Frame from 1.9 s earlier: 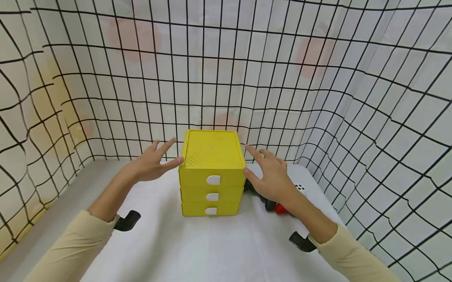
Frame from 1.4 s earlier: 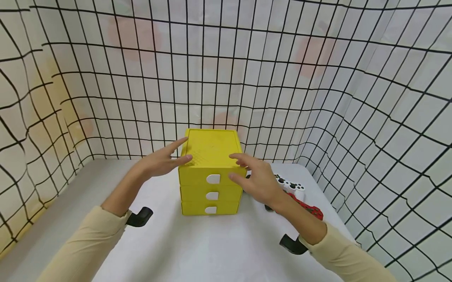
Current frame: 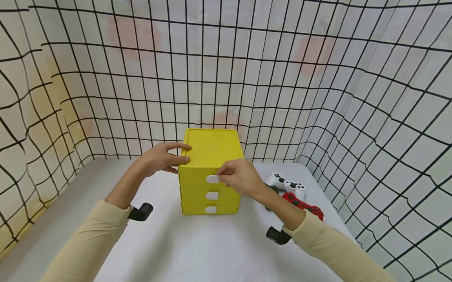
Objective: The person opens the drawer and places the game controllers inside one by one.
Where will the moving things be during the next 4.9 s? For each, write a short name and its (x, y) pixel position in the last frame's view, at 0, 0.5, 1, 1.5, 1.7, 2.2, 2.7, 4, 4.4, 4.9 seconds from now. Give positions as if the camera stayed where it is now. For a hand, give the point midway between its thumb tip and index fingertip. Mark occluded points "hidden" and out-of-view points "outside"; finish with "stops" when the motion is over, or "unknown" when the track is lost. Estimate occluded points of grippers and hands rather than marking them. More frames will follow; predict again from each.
yellow drawer with white handle: (213, 177) (212, 179) (213, 187) (214, 195) stops
right hand: (221, 177) (222, 180) (224, 189) (225, 199) (226, 203) (226, 204) (226, 205) (298, 187) (310, 199) (309, 207)

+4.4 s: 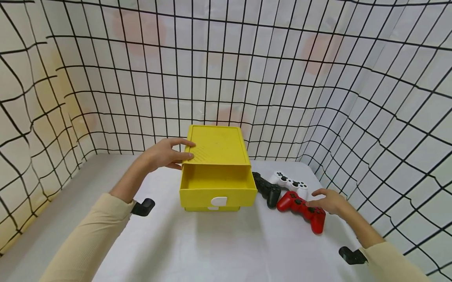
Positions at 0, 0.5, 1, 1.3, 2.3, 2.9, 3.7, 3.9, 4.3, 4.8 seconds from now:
red game controller: (302, 207) (302, 207) (302, 207) (302, 207) (306, 190) (293, 168) (264, 147) (253, 149) (235, 156) (224, 169)
right hand: (312, 198) (311, 206) (311, 208) (310, 208) (315, 191) (303, 168) (274, 149) (263, 150) (245, 156) (232, 168)

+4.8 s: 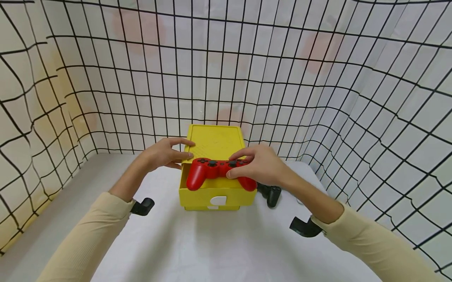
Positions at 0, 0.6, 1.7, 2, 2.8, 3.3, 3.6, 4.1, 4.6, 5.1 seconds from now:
red game controller: (221, 169) (217, 172) (217, 177) stops
right hand: (232, 167) (228, 168) (228, 173) (229, 174) (233, 174) (232, 175) (231, 177) (233, 178) (236, 171) (240, 172)

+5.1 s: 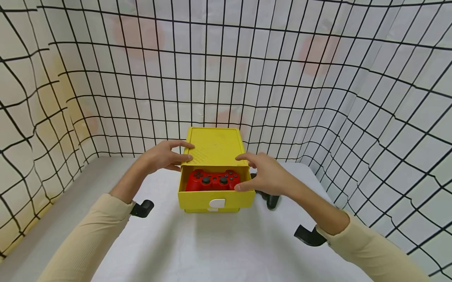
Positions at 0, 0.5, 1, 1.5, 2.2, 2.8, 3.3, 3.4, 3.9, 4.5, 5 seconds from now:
yellow drawer with white handle: (217, 197) (216, 197) (216, 196) (216, 187) (216, 179) (215, 175) stops
right hand: (239, 173) (243, 179) (243, 178) (243, 174) (243, 170) (243, 169) (243, 168) (243, 168) (241, 166) (226, 184) (222, 193)

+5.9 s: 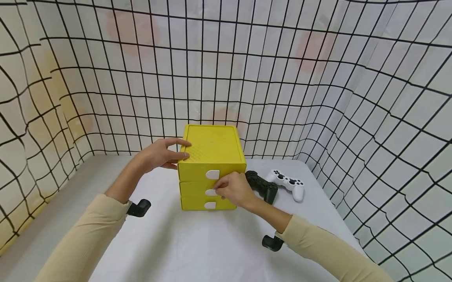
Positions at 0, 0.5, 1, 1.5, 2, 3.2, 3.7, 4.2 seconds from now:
yellow drawer with white handle: (210, 190) (210, 198) (211, 206) (211, 211) stops
right hand: (218, 191) (220, 199) (221, 212) (221, 219) (223, 215) (265, 161) (271, 170) (271, 181)

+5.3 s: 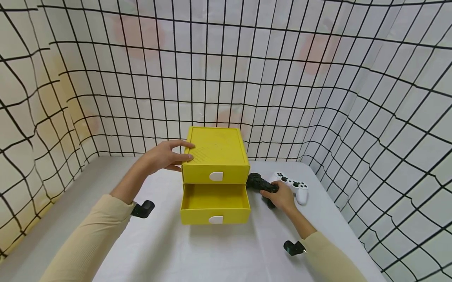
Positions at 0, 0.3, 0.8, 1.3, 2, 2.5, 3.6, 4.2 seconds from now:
black game controller: (263, 186) (264, 185) (264, 185) (266, 178) (275, 166) (278, 171) (254, 188) (234, 191)
right hand: (270, 188) (271, 187) (272, 187) (276, 179) (284, 167) (286, 172) (261, 188) (242, 189)

